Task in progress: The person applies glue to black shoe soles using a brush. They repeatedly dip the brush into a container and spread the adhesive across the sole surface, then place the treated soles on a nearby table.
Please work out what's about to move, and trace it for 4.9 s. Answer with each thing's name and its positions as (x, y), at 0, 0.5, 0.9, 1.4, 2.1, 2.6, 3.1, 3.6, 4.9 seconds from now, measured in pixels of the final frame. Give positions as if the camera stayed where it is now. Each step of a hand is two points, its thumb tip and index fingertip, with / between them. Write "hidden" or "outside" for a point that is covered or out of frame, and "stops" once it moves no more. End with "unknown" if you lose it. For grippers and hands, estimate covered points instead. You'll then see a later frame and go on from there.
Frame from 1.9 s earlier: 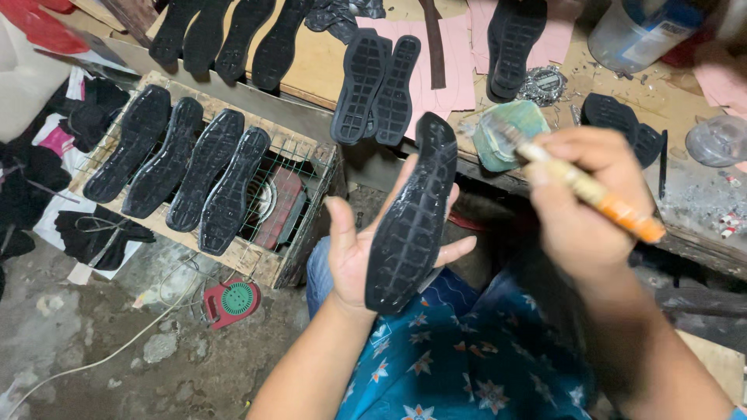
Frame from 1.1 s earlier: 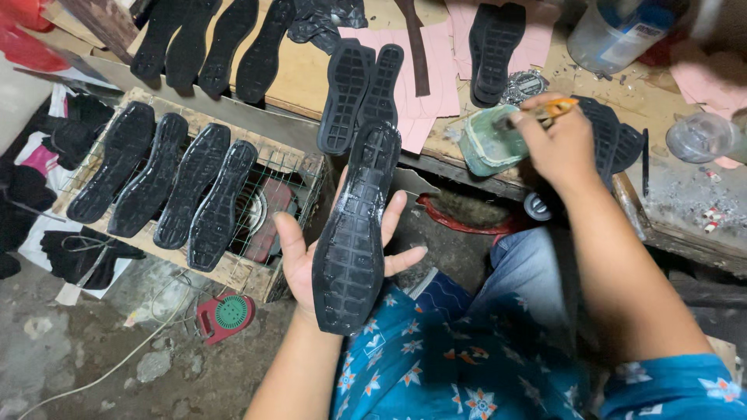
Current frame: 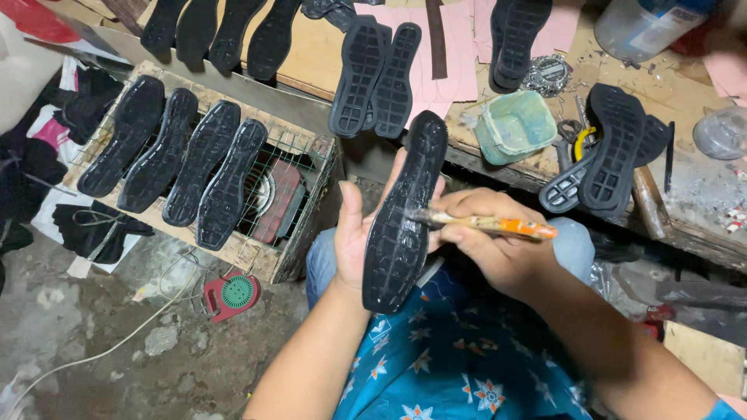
orange-handled glue brush: (481, 224) (471, 252) (580, 136) (560, 158) (524, 247) (496, 247) (473, 258) (457, 311) (463, 256)
black shoe sole: (405, 212) (414, 227) (404, 240) (396, 240) (395, 229) (398, 201) (398, 171) (398, 158) (424, 211)
left hand: (339, 178)/(407, 155) (355, 199)/(423, 165) (335, 213)/(419, 181) (326, 219)/(411, 186) (324, 205)/(409, 176) (313, 172)/(406, 140) (314, 144)/(401, 102) (320, 131)/(396, 86) (332, 184)/(434, 156)
right hand: (451, 234)/(447, 220) (443, 256)/(453, 235) (541, 139)/(552, 135) (533, 154)/(544, 140) (485, 244)/(491, 228) (465, 249)/(472, 226) (452, 265)/(453, 238) (430, 307)/(424, 284) (434, 269)/(438, 245)

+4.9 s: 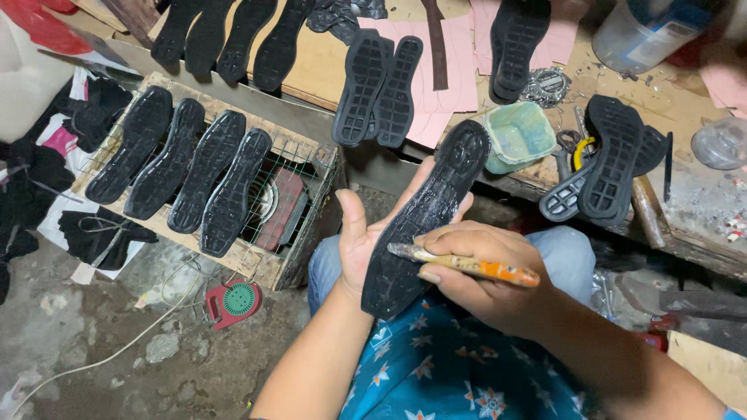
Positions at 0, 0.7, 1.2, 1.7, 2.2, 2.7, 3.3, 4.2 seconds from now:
orange-handled glue brush: (463, 264) (433, 285) (495, 218) (482, 199) (471, 207) (474, 230) (442, 254) (462, 230)
black shoe sole: (425, 219) (395, 208) (362, 224) (389, 239) (381, 250) (298, 206) (360, 190) (362, 205)
left hand: (335, 192)/(435, 165) (319, 185)/(393, 148) (286, 206)/(361, 166) (313, 213)/(400, 185) (311, 225)/(385, 198) (239, 196)/(282, 153) (330, 202)/(318, 131) (297, 173)/(301, 164)
right hand: (435, 276)/(439, 252) (417, 296)/(408, 274) (470, 224)/(463, 212) (473, 199)/(462, 163) (463, 210)/(449, 176) (460, 236)/(452, 223) (441, 278)/(413, 220) (459, 244)/(440, 206)

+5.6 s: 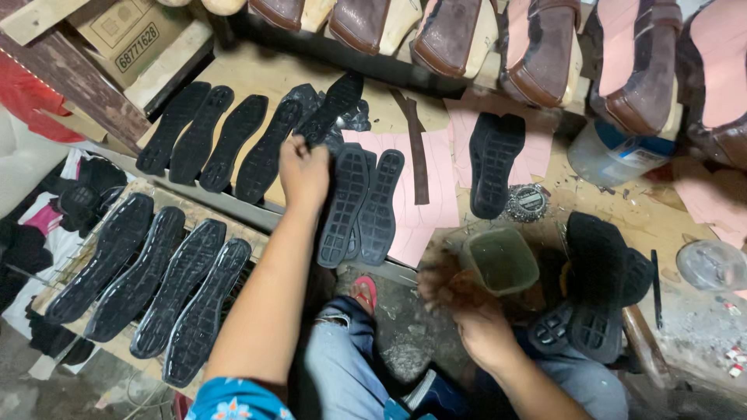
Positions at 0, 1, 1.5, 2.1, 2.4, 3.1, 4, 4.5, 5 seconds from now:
orange-handled glue brush: (441, 292) (483, 345) (517, 350) (595, 317) (668, 357) (561, 364) (522, 245) (564, 286) (523, 363)
black shoe sole: (596, 286) (596, 286) (596, 286) (589, 279) (649, 267) (376, 359) outside outside outside
black shoe sole: (342, 205) (345, 209) (358, 209) stops
left hand: (323, 137)/(305, 131) (315, 210)/(331, 217) (343, 217)/(349, 218) (323, 301)/(351, 296) (349, 306)/(367, 299) (377, 350)/(383, 308) (344, 369)/(402, 347) (383, 383)/(417, 359) outside/(411, 322)
right hand: (444, 297)/(434, 281) (487, 344)/(471, 321) (513, 342)/(502, 322) (560, 331)/(596, 300) (693, 323)/(669, 304) (565, 349)/(551, 307) (513, 243)/(522, 232) (573, 275)/(568, 270) (490, 362)/(512, 350)

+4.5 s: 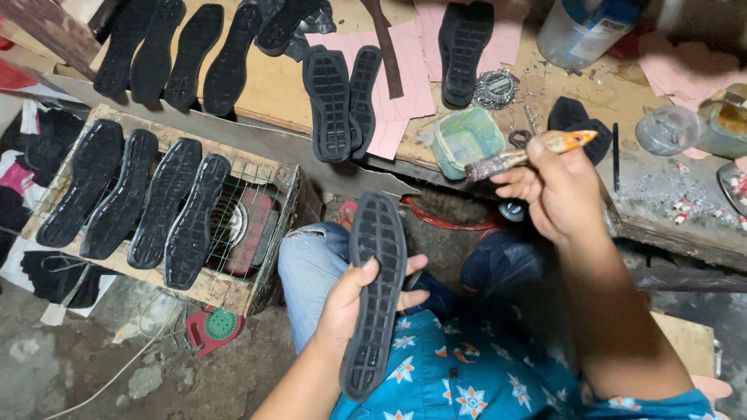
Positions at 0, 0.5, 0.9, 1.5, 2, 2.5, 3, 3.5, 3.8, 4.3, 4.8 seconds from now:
orange-handled glue brush: (531, 155) (489, 208) (494, 195) (509, 205) (480, 230) (482, 128) (502, 116) (536, 177) (514, 201) (517, 164) (494, 197)
black shoe sole: (373, 294) (398, 285) (394, 291) (383, 288) (377, 286) (372, 294) (362, 254) (372, 236) (372, 238) (373, 224) (382, 215)
left hand: (369, 256)/(400, 241) (414, 275)/(390, 201) (406, 279)/(394, 202) (384, 269)/(397, 223) (374, 267)/(402, 241) (353, 264)/(355, 221) (355, 248)/(362, 188) (357, 238)/(385, 173) (360, 242)/(387, 172) (367, 223)/(381, 151) (377, 210)/(390, 142)
right hand: (538, 142)/(535, 140) (461, 214)/(479, 197) (462, 200)/(481, 186) (472, 201)/(491, 189) (456, 233)/(464, 218) (469, 140)/(476, 125) (490, 122)/(497, 109) (504, 186)/(515, 169) (477, 202)/(483, 186) (492, 169)/(495, 158) (471, 198)/(474, 188)

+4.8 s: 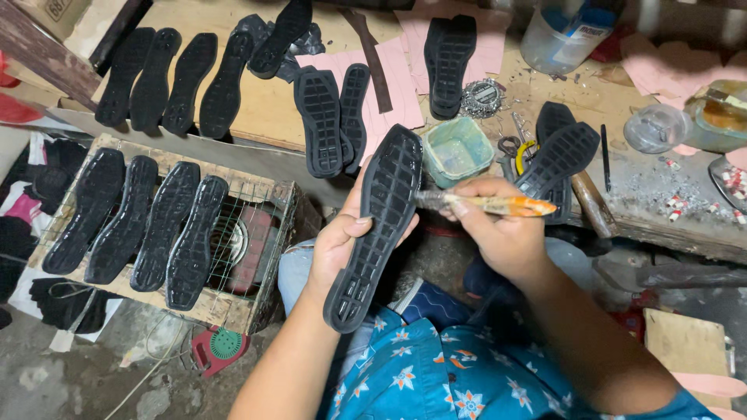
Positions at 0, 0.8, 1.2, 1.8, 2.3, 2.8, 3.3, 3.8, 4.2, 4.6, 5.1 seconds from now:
orange-handled glue brush: (484, 204) (479, 203) (486, 191) (511, 171) (526, 145) (497, 199) (495, 197) (451, 274) (437, 275) (441, 278) (473, 128)
black shoe sole: (375, 228) (376, 235) (357, 234) (351, 227) (354, 258) (356, 277) (361, 267) (359, 234) (362, 230) (362, 228) (337, 255)
left hand: (368, 223)/(380, 157) (369, 226)/(400, 169) (354, 225)/(392, 175) (353, 223)/(383, 174) (352, 236)/(380, 194) (338, 266)/(380, 209) (340, 255)/(372, 198) (336, 223)/(357, 163) (340, 216)/(351, 160) (340, 214)/(349, 161) (289, 237)/(330, 204)
right hand: (462, 207)/(464, 196) (456, 203)/(462, 189) (470, 190)/(468, 182) (496, 165)/(490, 158) (501, 144)/(503, 137) (471, 204)/(473, 192) (459, 203)/(463, 190) (425, 278)/(423, 260) (416, 282)/(411, 264) (414, 292)/(410, 272) (459, 138)/(468, 128)

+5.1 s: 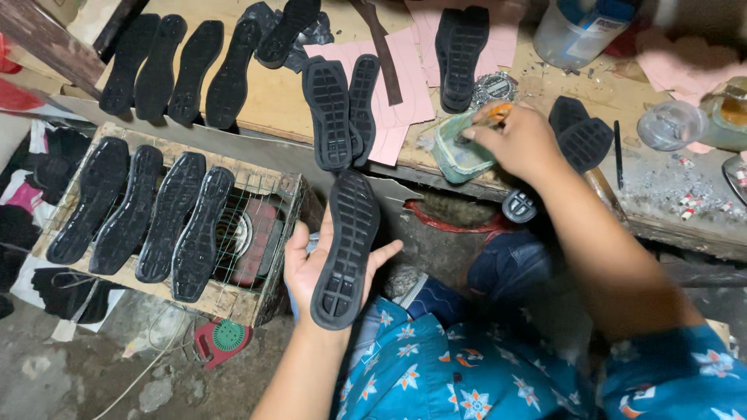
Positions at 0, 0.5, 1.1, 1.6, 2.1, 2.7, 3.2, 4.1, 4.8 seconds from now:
orange-handled glue brush: (484, 121) (490, 124) (512, 216) (476, 247) (465, 299) (465, 284) (483, 304) (441, 318) (538, 125)
black shoe sole: (347, 249) (367, 256) (377, 189) (391, 179) (378, 162) (387, 162) (381, 160) (392, 167) (304, 195)
left hand: (298, 229)/(339, 197) (329, 251)/(361, 206) (351, 207)/(362, 139) (364, 200)/(373, 129) (353, 188)/(349, 115) (363, 184)/(362, 111) (356, 189)/(352, 110) (368, 200)/(369, 121) (229, 215)/(290, 139)
right hand: (470, 131)/(479, 122) (477, 124)/(487, 121) (485, 228)/(486, 210) (449, 258)/(447, 237) (436, 307)/(434, 283) (437, 293)/(430, 273) (443, 304)/(440, 282) (415, 309)/(404, 294) (510, 125)/(514, 116)

